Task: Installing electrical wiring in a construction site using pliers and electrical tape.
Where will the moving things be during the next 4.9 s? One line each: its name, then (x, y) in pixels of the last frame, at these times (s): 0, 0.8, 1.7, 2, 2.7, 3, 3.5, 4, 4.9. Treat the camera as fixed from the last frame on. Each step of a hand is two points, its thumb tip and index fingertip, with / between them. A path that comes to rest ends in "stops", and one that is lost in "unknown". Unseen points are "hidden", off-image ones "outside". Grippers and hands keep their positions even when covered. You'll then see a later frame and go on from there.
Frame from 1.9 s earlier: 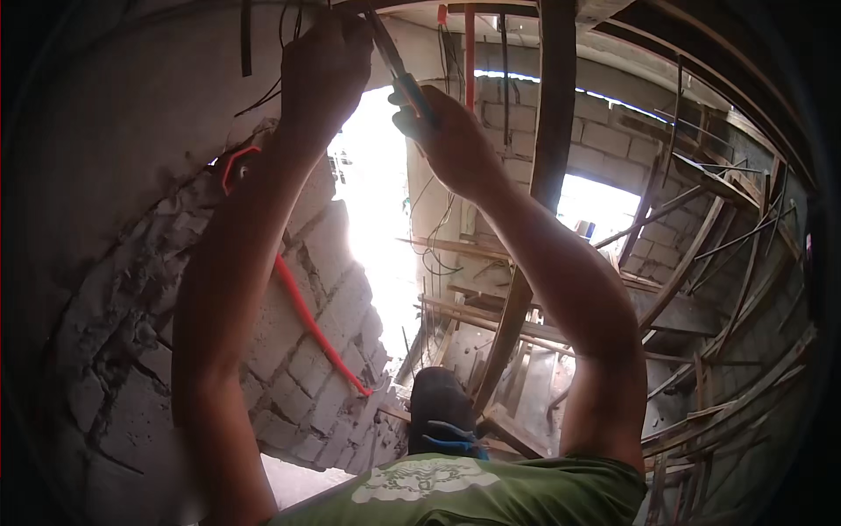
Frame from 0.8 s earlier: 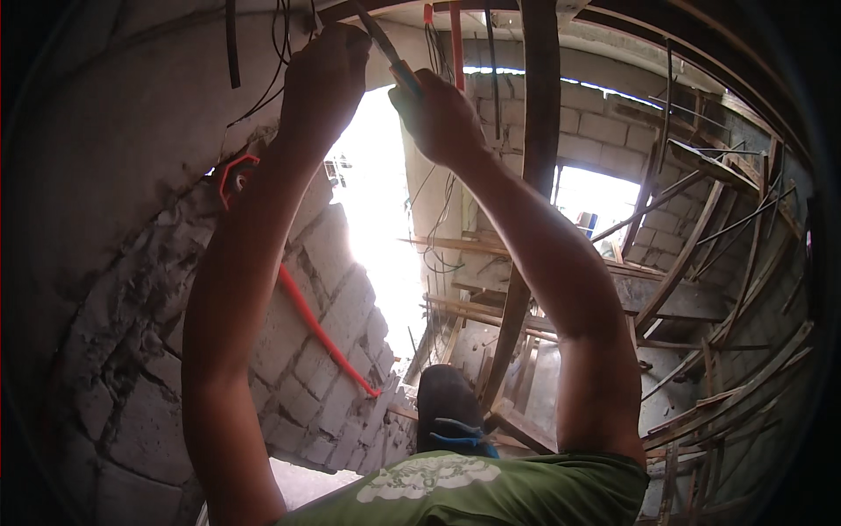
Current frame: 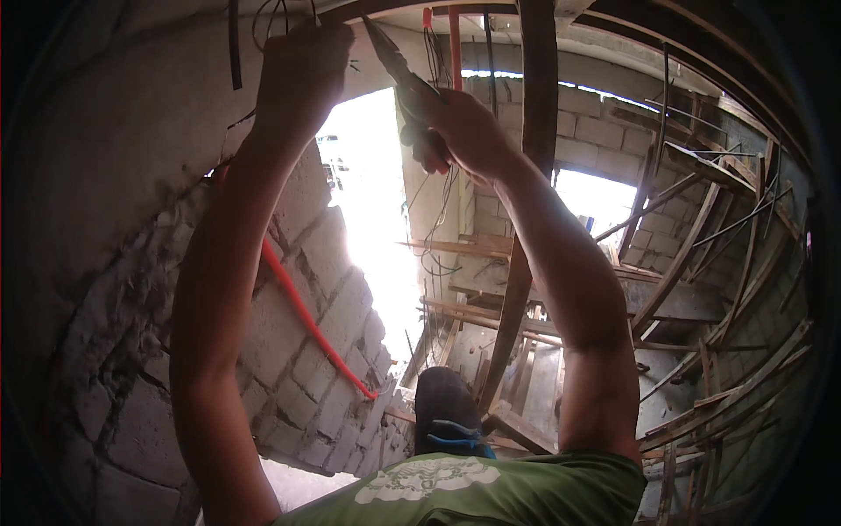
orange-handled needle-nose pliers: (407, 82) (425, 46) (426, 118) (438, 77) (400, 61) (399, 54) (381, 57) (405, 48) (429, 20)
bunch of black and green wires: (273, 24) hidden hidden (282, 74) hidden hidden hidden (269, 83) hidden
left hand: (357, 45)/(348, 34) (317, 44)/outside (304, 61)/(315, 50) (290, 49)/(311, 30) (303, 64)/(298, 66) (294, 63)/(290, 64) (301, 66)/(293, 72) (306, 26)/(308, 26) (318, 22)/(299, 31)
right hand: (407, 100)/(413, 126) (465, 81)/(456, 43) (442, 159)/(442, 151) (478, 116)/(480, 84) (459, 71)/(459, 47) (458, 65)/(457, 42) (413, 72)/(424, 50) (437, 61)/(454, 96) (491, 52)/(486, 18)

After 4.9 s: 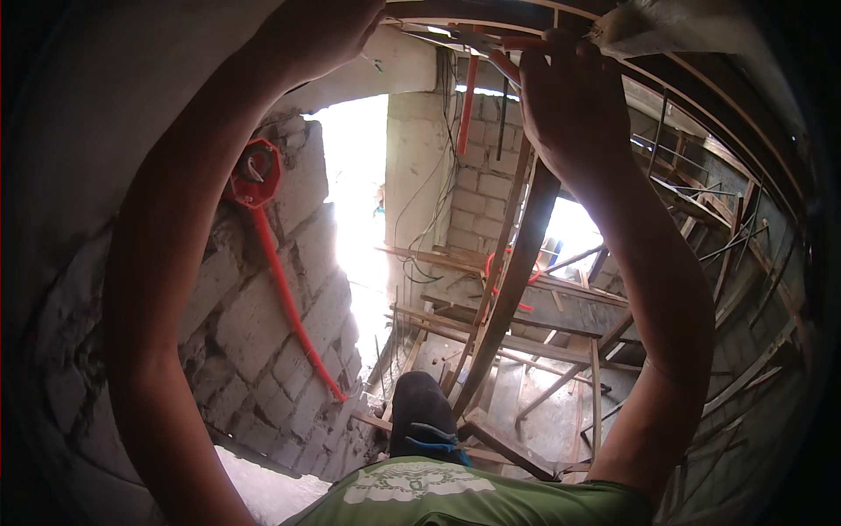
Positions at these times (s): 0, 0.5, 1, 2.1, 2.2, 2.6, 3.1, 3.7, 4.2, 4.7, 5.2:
orange-handled needle-nose pliers: (478, 42) (472, 51) (485, 54) (444, 38) (446, 38) (447, 38) (449, 36) (452, 43) (466, 144) (474, 156) (455, 179)
bunch of black and green wires: hidden hidden (304, 79) hidden hidden hidden hidden (309, 79) (318, 72) (329, 64) (314, 69)
left hand: (370, 18)/(347, 23) (361, 21)/(351, 23) (372, 14)/(349, 16) (356, 16)/(336, 6) (361, 17)/(342, 5) (368, 18)/(348, 11) (359, 18)/(338, 16) (369, 26)/(352, 21) (392, 59)/(392, 39) (346, 136)/(323, 115) (362, 118)/(348, 104)
right hand: (527, 83)/(532, 53) (515, 81)/(527, 68) (526, 88)/(533, 79) (489, 56)/(495, 51) (485, 60)/(489, 53) (493, 64)/(498, 61) (497, 68)/(494, 64) (498, 27)/(508, 35) (524, 147)/(523, 144) (514, 162)/(512, 150) (495, 174)/(495, 164)

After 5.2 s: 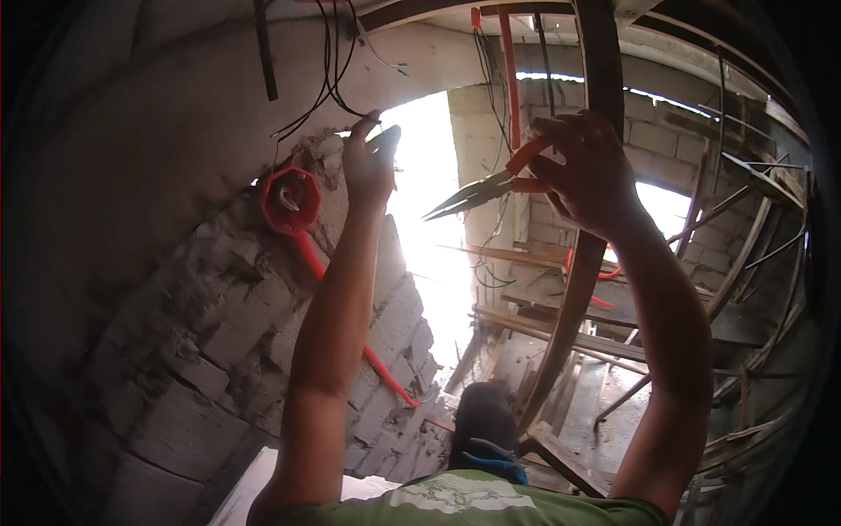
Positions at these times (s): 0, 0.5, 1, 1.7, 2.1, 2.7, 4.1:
orange-handled needle-nose pliers: (497, 184) (498, 188) (494, 188) (491, 189) (495, 188) (498, 33) (440, 54)
bunch of black and green wires: (334, 87) (337, 72) (334, 71) (324, 56) (336, 66) hidden (337, 60)
left hand: (394, 128)/(379, 115) (359, 111)/(341, 96) (339, 97)/(332, 75) (301, 20)/outside outside outside (353, 1)/(374, 16)
right hand: (542, 172)/(539, 162) (541, 174)/(537, 164) (540, 170)/(534, 161) (541, 169)/(528, 162) (545, 173)/(532, 162) (519, 100)/(500, 64) (443, 91)/(458, 89)

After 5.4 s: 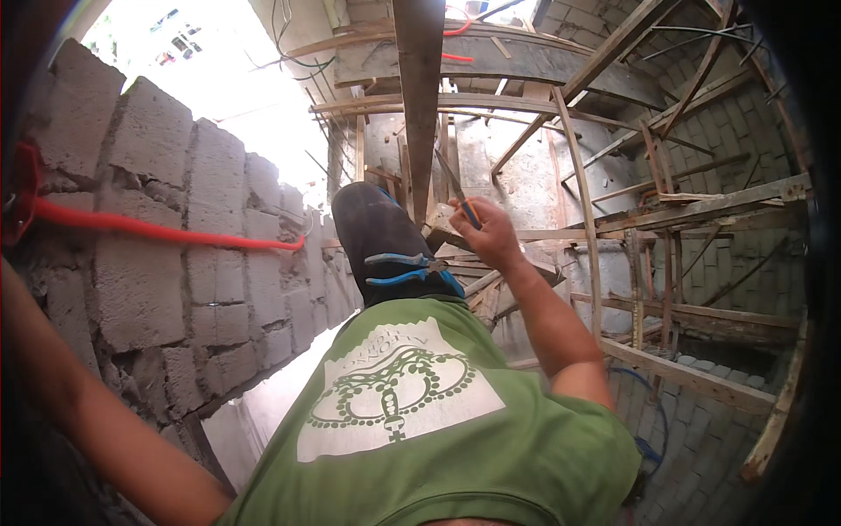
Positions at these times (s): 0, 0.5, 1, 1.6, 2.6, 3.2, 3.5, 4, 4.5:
orange-handled needle-nose pliers: (461, 200) (431, 205) (427, 213) (446, 213) (427, 225) (422, 227) (427, 225) stops
right hand: (453, 220)/(458, 212) (414, 228)/(417, 206) (425, 239)/(426, 209) (448, 230)/(448, 211) (451, 218)/(456, 213) (449, 207)/(454, 207) (449, 209)/(457, 209) (450, 216)/(456, 212) (447, 218)/(452, 215)

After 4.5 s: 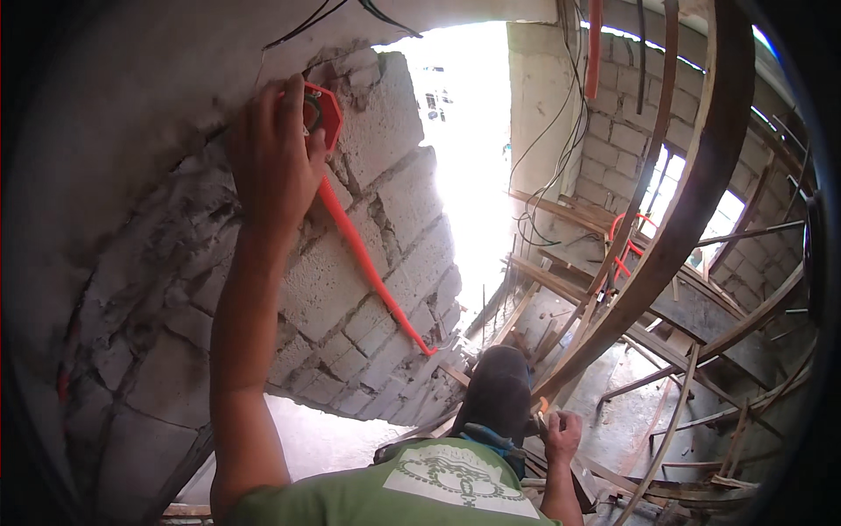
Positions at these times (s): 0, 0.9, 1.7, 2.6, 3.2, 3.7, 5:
roll of green electrical tape: (307, 113) hidden (320, 131) (476, 384) (479, 384) (480, 387) (482, 393)
left hand: (317, 136)/(304, 84) (315, 134)/(327, 93) (312, 138)/(302, 106) (472, 402)/(473, 374) (473, 380)/(480, 379) (472, 381)/(478, 379) (469, 391)/(469, 385)
right hand: (553, 418)/(558, 418) (562, 414)/(566, 412) (553, 417)/(561, 412) (472, 398)/(475, 390) (471, 404)/(472, 388) (477, 402)/(475, 383) (486, 408)/(477, 393)

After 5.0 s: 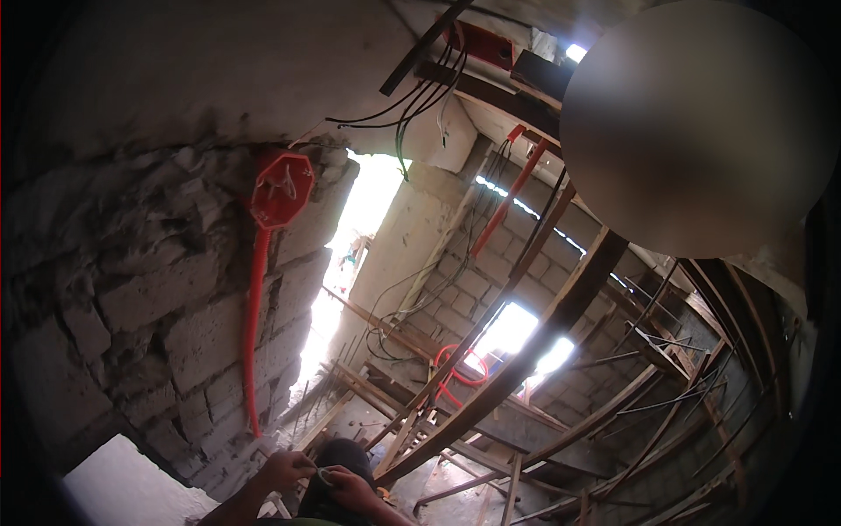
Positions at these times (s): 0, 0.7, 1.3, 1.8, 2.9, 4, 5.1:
left hand: (312, 472)/(311, 467) (311, 467)/(309, 456) (308, 464)/(309, 450) (303, 465)/(306, 453) (302, 464)/(307, 452) (317, 456)/(327, 438) (389, 309)/(420, 314)
right hand: (330, 491)/(318, 476) (330, 486)/(322, 474) (324, 486)/(318, 473) (322, 486)/(317, 472) (323, 484)/(319, 472) (327, 481)/(327, 468) (403, 287)/(387, 276)

